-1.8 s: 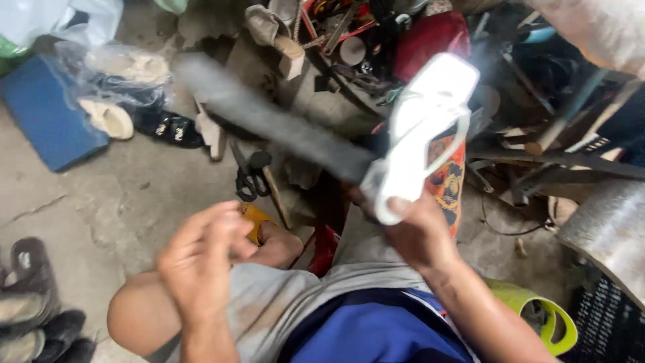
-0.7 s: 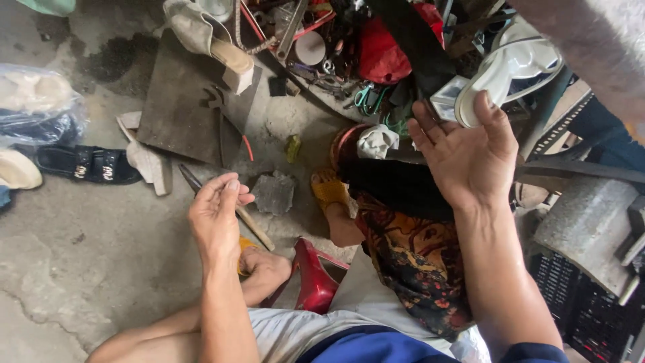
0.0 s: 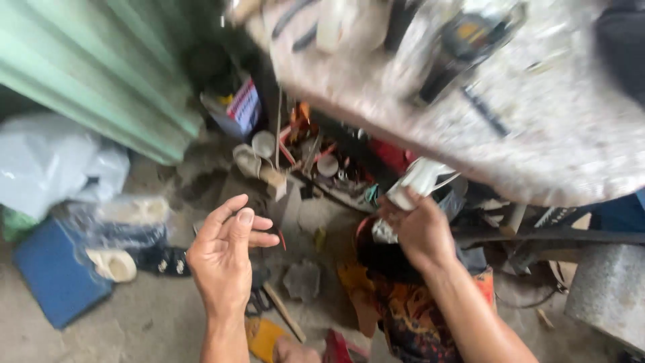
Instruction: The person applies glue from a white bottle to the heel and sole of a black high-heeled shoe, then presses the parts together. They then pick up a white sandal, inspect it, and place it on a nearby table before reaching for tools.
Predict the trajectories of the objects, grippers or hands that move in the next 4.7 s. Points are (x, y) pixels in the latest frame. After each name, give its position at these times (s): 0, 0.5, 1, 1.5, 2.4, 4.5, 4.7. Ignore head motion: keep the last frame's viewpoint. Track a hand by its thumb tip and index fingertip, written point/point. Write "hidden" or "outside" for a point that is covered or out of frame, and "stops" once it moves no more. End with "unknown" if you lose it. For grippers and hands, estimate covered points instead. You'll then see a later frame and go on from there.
white heeled sandal: (419, 182) (362, 177) (354, 181) (351, 182) (336, 185) (366, 163) (363, 165)
long black rubber strip: (358, 156) (317, 175) (298, 167) (298, 167) (278, 176) (291, 173) (294, 169)
white glue bottle: (333, 25) (333, 25) (273, 9) (357, 43) (357, 43) hidden hidden
left hand: (247, 213)/(247, 200) (340, 58)/(316, 30) (294, 22)/(285, 14) (326, 45)/(299, 10) outside unknown
right hand: (411, 193)/(402, 186) (350, 198)/(348, 189) (340, 201)/(338, 191) (339, 204)/(336, 192) (326, 208)/(325, 194) (346, 201)/(351, 189) (345, 199)/(352, 188)

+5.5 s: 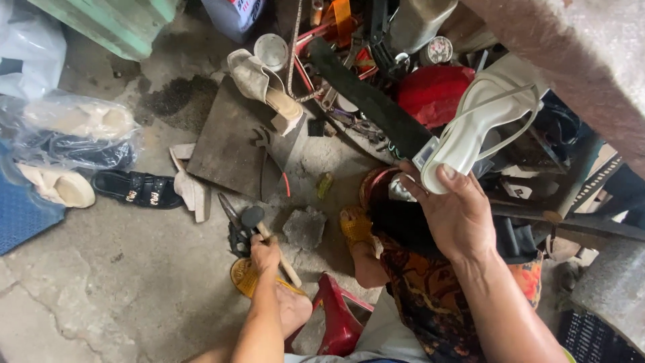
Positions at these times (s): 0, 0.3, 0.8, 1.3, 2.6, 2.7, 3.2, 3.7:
white heeled sandal: (482, 119) (494, 133) (509, 145) (521, 160) (514, 153) (510, 155) (475, 147) (402, 214)
long black rubber strip: (368, 99) (377, 92) (411, 108) (426, 115) (424, 84) (418, 84) (348, 108) (231, 300)
wooden-handled hammer: (268, 240) (243, 224) (225, 240) (234, 241) hidden hidden (224, 265) (224, 265)
beige block-heel mule: (264, 89) (264, 89) (264, 89) (264, 89) (224, 148) (223, 151) (230, 154) (230, 154)
left hand: (272, 239)/(261, 237) (250, 234)/(241, 232) (219, 260)/(206, 248) (248, 237)/(233, 224) (247, 195)/(233, 172) (245, 200)/(230, 178) (299, 212)/(289, 194) (371, 362)/(350, 290)
right hand: (441, 171)/(438, 154) (458, 174)/(451, 157) (480, 181)/(471, 162) (495, 190)/(481, 170) (501, 177)/(482, 159) (497, 179)/(480, 158) (452, 205)/(427, 176) (410, 338)/(356, 279)

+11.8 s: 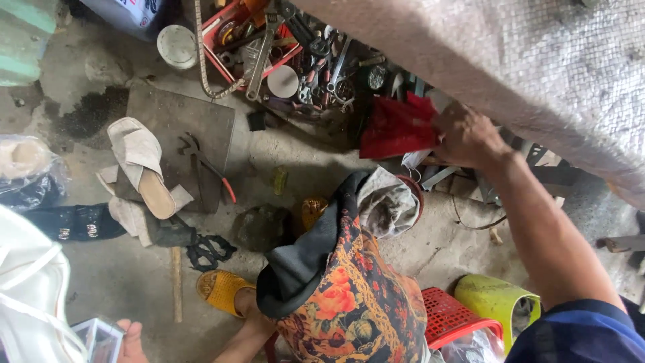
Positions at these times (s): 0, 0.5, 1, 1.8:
white heeled sandal: hidden (45, 294) (83, 293) (78, 288)
red plastic bag: (401, 126) (399, 134) (387, 139) (387, 139)
right hand: (429, 137)/(434, 132) (409, 126)/(424, 134) (360, 101)/(359, 69) (388, 92)/(398, 59)

